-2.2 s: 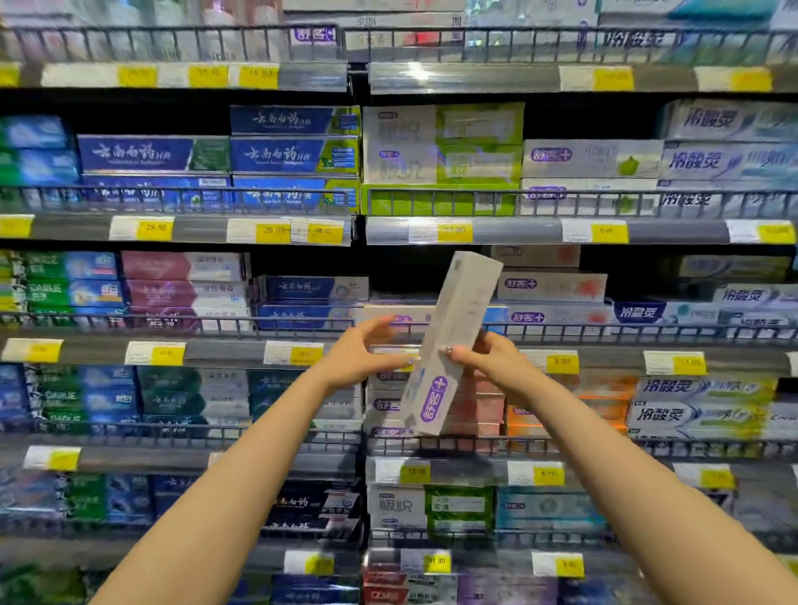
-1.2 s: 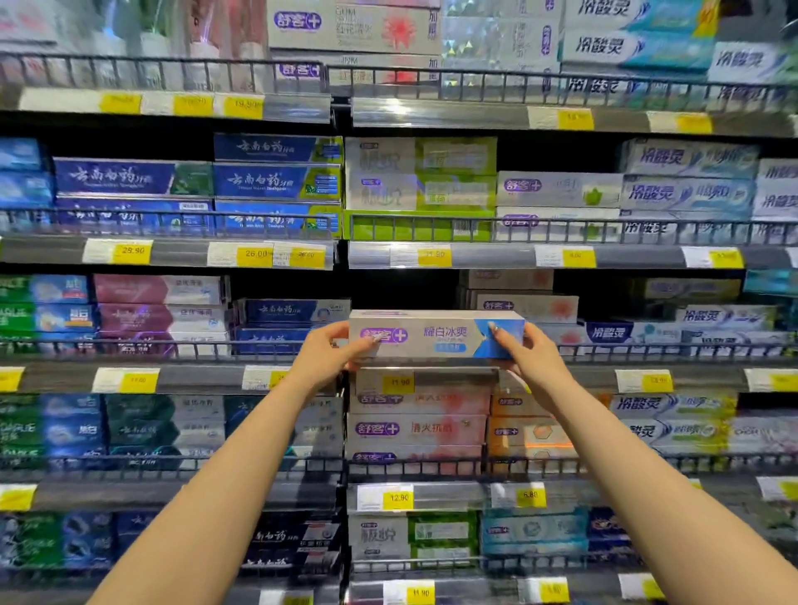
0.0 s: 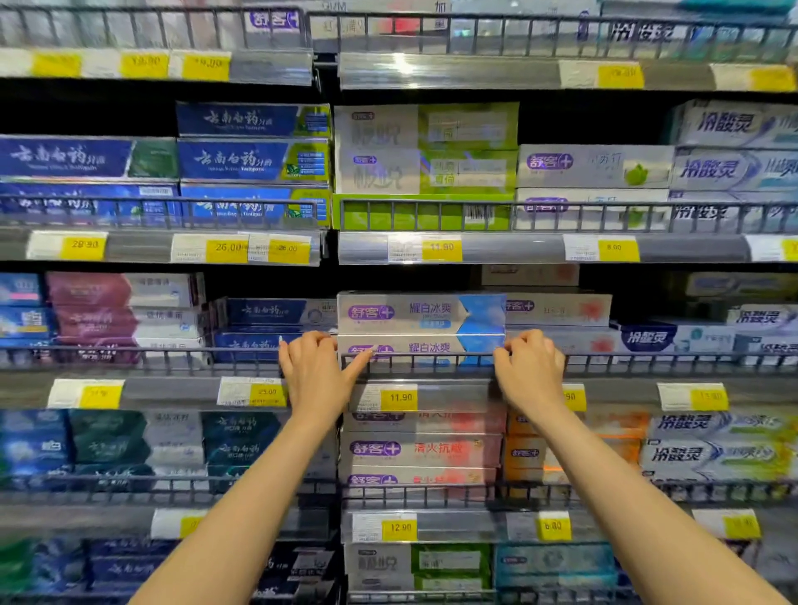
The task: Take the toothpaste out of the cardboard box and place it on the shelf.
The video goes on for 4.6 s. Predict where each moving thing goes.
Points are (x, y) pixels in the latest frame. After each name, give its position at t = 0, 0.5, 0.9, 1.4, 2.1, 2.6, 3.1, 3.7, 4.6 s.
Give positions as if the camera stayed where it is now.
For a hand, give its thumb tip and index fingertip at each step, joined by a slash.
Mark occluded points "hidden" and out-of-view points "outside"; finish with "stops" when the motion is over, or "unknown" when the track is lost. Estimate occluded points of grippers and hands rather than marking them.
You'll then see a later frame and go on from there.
left hand: (366, 349)/(333, 347) (367, 345)/(330, 349) (386, 362)/(347, 307) (373, 338)/(362, 322) (434, 458)/(429, 446) outside outside outside outside
right hand: (503, 342)/(506, 348) (494, 343)/(505, 352) (482, 341)/(496, 325) (475, 331)/(477, 320) (498, 454)/(495, 440) outside outside outside outside

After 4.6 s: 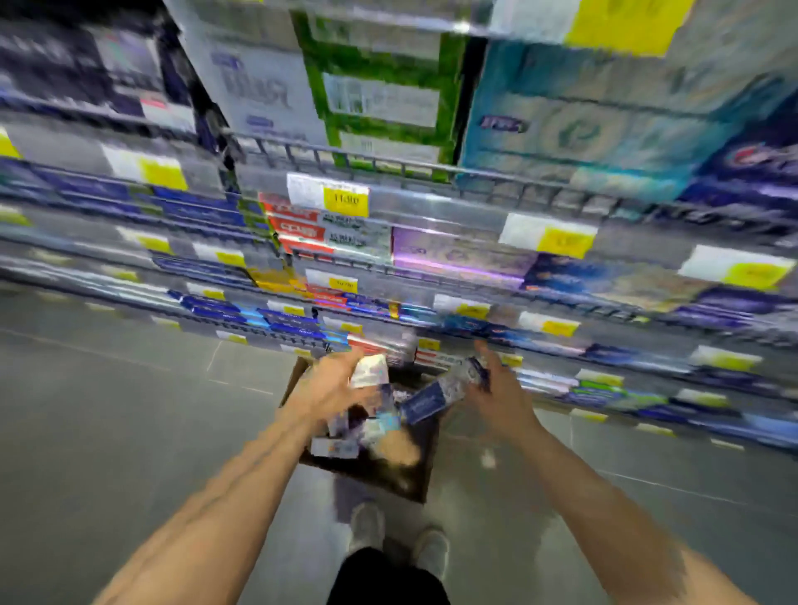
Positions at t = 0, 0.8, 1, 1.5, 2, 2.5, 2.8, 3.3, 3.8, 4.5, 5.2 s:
white and blue Saky toothpaste box: (375, 387) (12, 318) outside hidden hidden hidden hidden hidden hidden hidden hidden
blue Yunnan Baiyao toothpaste box: (426, 399) (223, 265) hidden hidden hidden hidden hidden hidden hidden hidden hidden
left hand: (384, 389)/(365, 368) outside unknown
right hand: (466, 384)/(470, 346) (482, 238)/(516, 142) unknown

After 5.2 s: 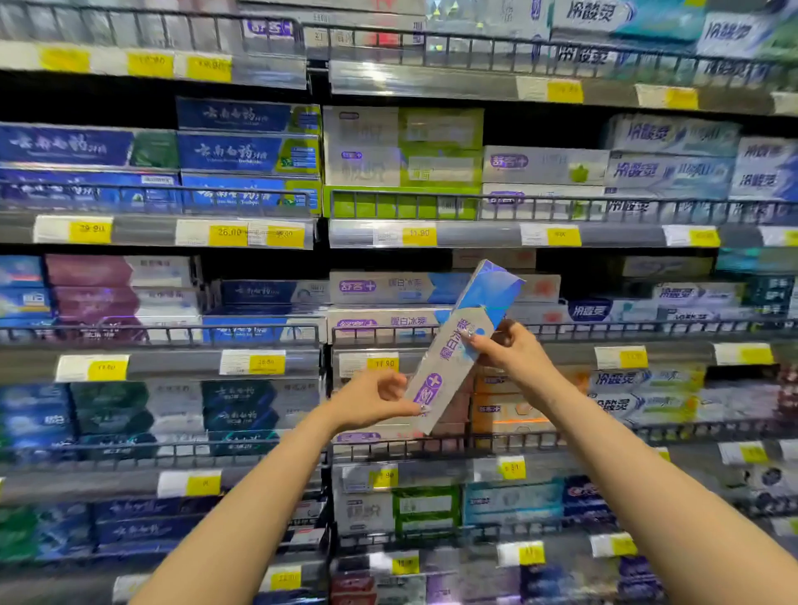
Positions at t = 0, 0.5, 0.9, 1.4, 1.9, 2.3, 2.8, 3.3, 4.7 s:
white and blue Saky toothpaste box: (463, 347) (440, 313) (404, 285) (409, 291) stops
left hand: (426, 406)/(413, 388) (376, 325)/(355, 303) (350, 273)/(339, 265) (362, 333)/(353, 320) (432, 600)/(429, 593) outside outside outside outside
right hand: (462, 335)/(473, 328) (497, 309)/(513, 300) (462, 284)/(461, 277) (472, 330)/(476, 315) outside outside outside outside outside

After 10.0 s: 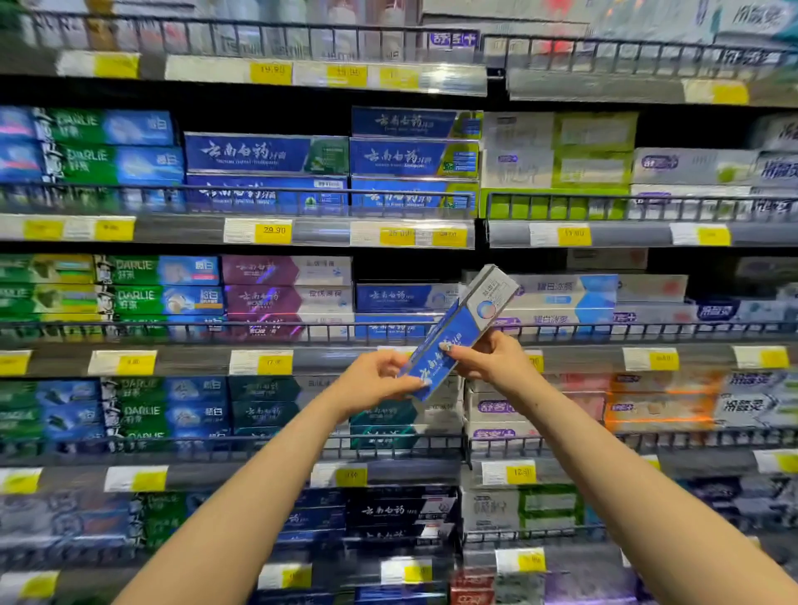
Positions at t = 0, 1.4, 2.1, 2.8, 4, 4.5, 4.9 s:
blue Yunnan Baiyao toothpaste box: (459, 332) (397, 298) (399, 298) (402, 293) hidden hidden hidden
left hand: (425, 385)/(417, 370) (383, 331)/(376, 293) (382, 335)/(374, 299) (498, 483)/(494, 482) outside outside outside
right hand: (444, 349)/(449, 343) (406, 320)/(401, 302) (411, 320)/(403, 306) (563, 488)/(555, 456) outside outside outside

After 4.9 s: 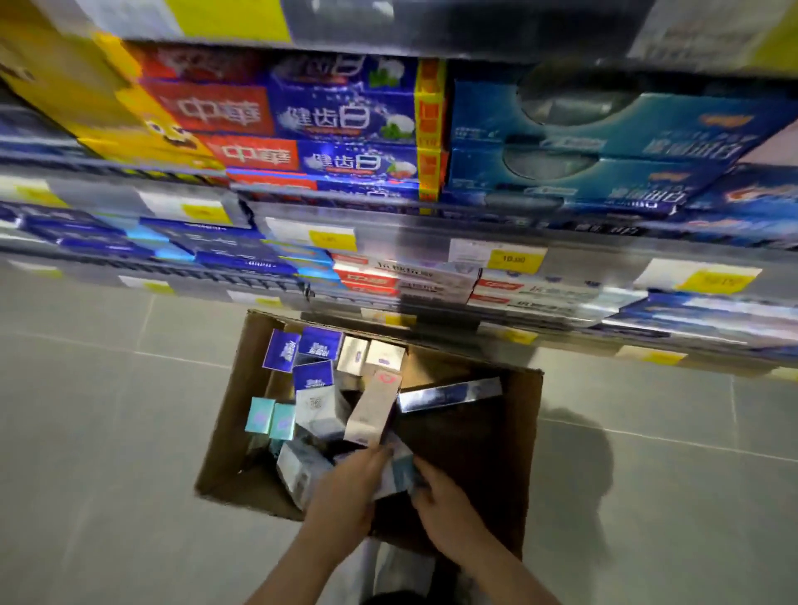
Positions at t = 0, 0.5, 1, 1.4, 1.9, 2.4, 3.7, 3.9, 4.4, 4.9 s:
dark blue and silver toothpaste box: (449, 394) (449, 394) (449, 394) (448, 392) (434, 439) (461, 440) hidden hidden hidden hidden
white toothpaste box with purple logo: hidden hidden (299, 437) (299, 437) (317, 441) (315, 442) hidden hidden hidden hidden
teal toothpaste box: (397, 467) (343, 434) (420, 474) (420, 474) (420, 474) (420, 474) (420, 474) (420, 474) hidden hidden
white toothpaste box with QR code: (301, 472) (233, 453) (235, 462) (235, 462) (235, 462) (235, 462) (235, 462) (235, 462) hidden hidden
left hand: (382, 508)/(391, 448) (289, 505)/(278, 433) (427, 439)/(429, 399) (403, 429)/(414, 397) (369, 466)/(379, 453) (348, 473)/(357, 446) unknown
right hand: (403, 482)/(397, 448) (352, 490)/(341, 453) (454, 409)/(455, 409) (452, 375)/(451, 384) (424, 455)/(444, 422) (452, 451)/(471, 427) unknown

